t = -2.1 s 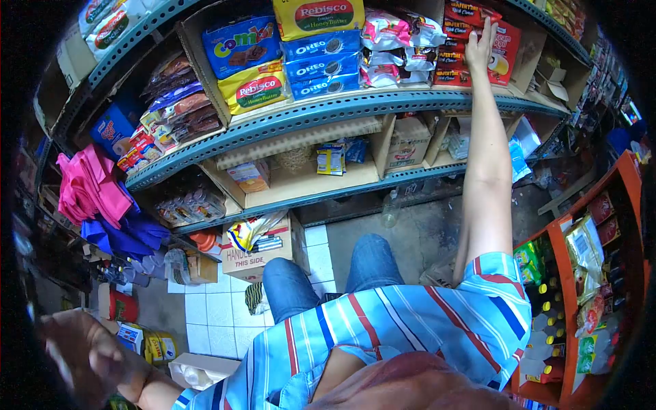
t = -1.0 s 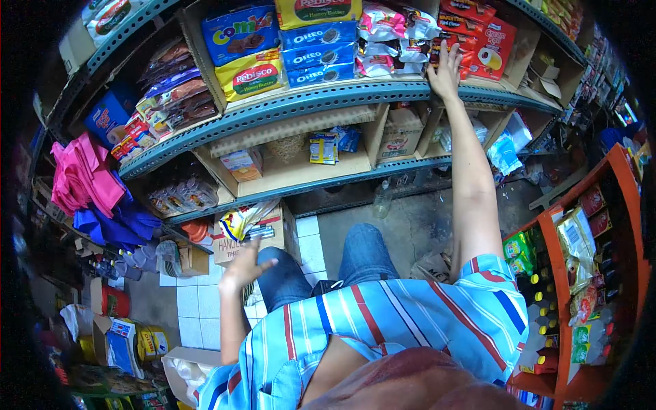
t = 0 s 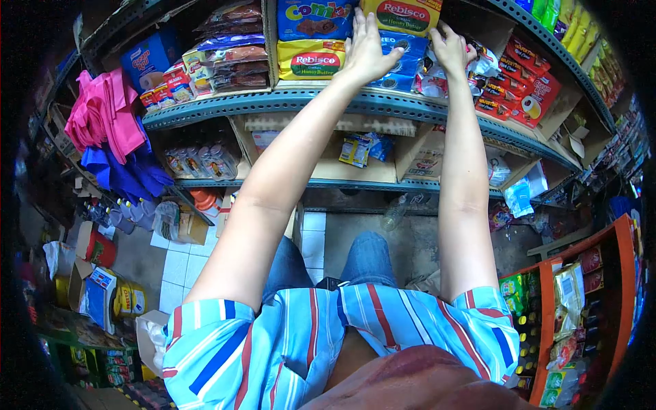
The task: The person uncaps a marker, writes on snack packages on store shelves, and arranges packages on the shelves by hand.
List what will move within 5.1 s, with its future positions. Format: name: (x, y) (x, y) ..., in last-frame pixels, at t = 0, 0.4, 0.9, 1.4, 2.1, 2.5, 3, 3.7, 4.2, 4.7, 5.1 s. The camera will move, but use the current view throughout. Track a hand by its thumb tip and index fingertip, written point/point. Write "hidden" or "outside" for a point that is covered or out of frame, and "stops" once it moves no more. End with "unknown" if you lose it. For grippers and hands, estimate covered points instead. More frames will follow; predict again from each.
left hand: (401, 51)/(368, 11) (391, 48)/(362, 11) (387, 51)/(361, 12) (374, 60)/(365, 15) (336, 117)/(336, 90) (324, 115)/(333, 90) stops
right hand: (430, 27)/(435, 20) (431, 36)/(433, 22) (435, 39)/(434, 23) (432, 38)/(433, 24) (427, 51)/(436, 32) (408, 110)/(417, 95) (414, 112)/(416, 100) stops

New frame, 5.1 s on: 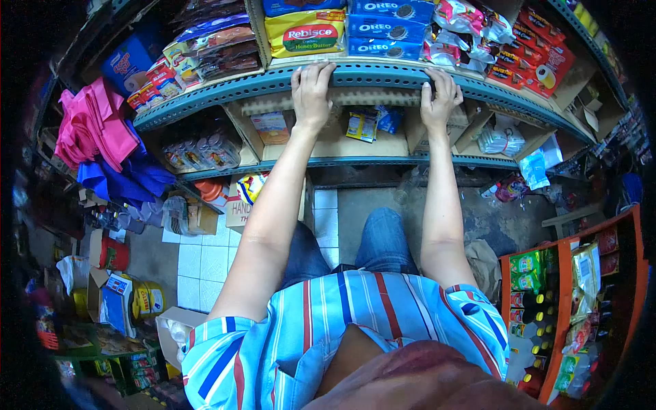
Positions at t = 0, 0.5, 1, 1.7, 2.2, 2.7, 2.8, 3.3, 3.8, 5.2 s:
left hand: (323, 92)/(334, 65) (323, 93)/(335, 64) (326, 90)/(335, 64) (330, 92)/(336, 64) (332, 91)/(337, 64) (331, 91)/(337, 64) (332, 91)/(337, 64) (331, 92)/(337, 64) (330, 92)/(334, 64) (291, 181)/(293, 154)
right hand: (425, 84)/(426, 70) (506, 73)/(520, 70) (499, 74)/(518, 69) (493, 88)/(503, 79) (493, 86)/(498, 81) (493, 91)/(500, 83) (493, 92)/(501, 84) (493, 93)/(501, 85) (519, 62)/(540, 54) (437, 195)/(441, 182)

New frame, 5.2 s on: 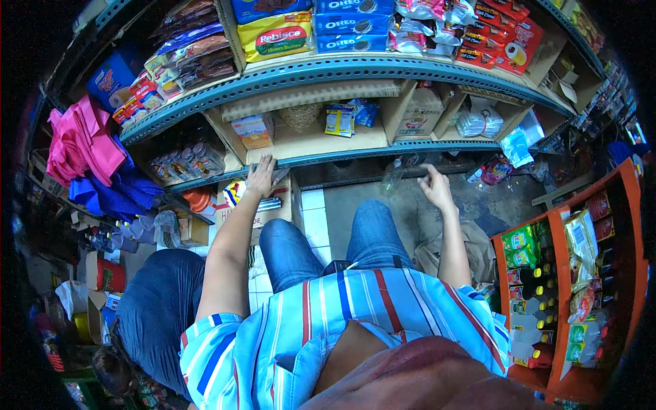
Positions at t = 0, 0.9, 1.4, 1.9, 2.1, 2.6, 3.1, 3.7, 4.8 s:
white and blue marker: (269, 205) (269, 205) (269, 205) (273, 202) (322, 168) (428, 101) (489, 89) (531, 91) (510, 72)
black marker cap: hidden hidden hidden hidden hidden (400, 122) (446, 95) (422, 90) (480, 71)
left hand: (275, 182)/(274, 156) (277, 215)/(267, 201) (267, 211)/(264, 203) (277, 209)/(277, 202) (313, 177)/(315, 168) (418, 99)/(426, 103) (446, 98)/(429, 105) (420, 90)/(412, 90) (480, 70)/(473, 61)
right hand: (419, 180)/(421, 167) (408, 208)/(410, 196) (400, 219)/(401, 207) (393, 222)/(393, 210) (384, 204)/(384, 194) (442, 90)/(427, 83) (474, 82)/(469, 83) (526, 75)/(531, 79) (501, 55)/(504, 60)

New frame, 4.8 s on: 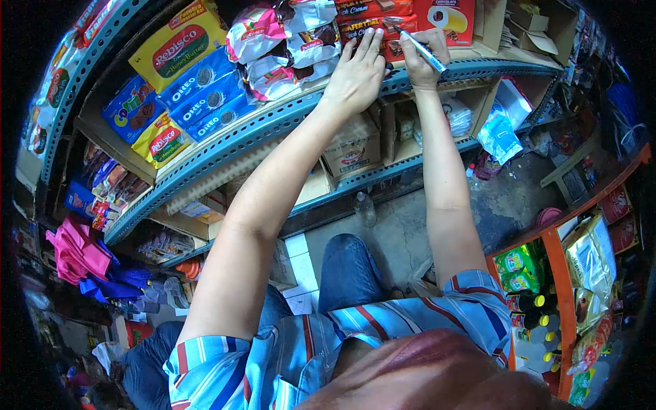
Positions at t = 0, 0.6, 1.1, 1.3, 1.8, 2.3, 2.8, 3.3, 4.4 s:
white and blue marker: (424, 52) (417, 51) (416, 51) (427, 51) (425, 50) (429, 38) (410, 32) (417, 33) (422, 38)
right hand: (404, 34)/(412, 38) (397, 34)/(405, 38) (395, 36)/(404, 39) (404, 34)/(412, 38) (403, 33)/(411, 38) (408, 20)/(416, 26) (390, 13)/(398, 20) (391, 15)/(400, 21) (399, 15)/(407, 22)

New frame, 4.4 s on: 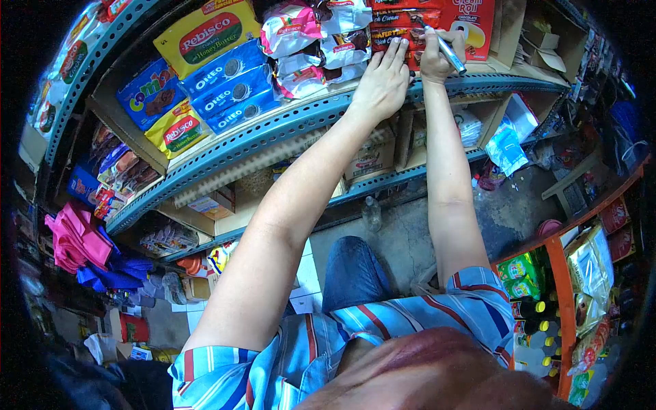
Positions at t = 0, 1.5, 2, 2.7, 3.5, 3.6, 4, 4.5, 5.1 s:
white and blue marker: (447, 51) (448, 27) (454, 29) (470, 33) outside (460, 4) (457, 3) (465, 7) (465, 7)
right hand: (428, 27)/(434, 35) (427, 5)/(434, 13) (436, 4)/(441, 12) (453, 5)/(458, 11) outside outside outside outside outside

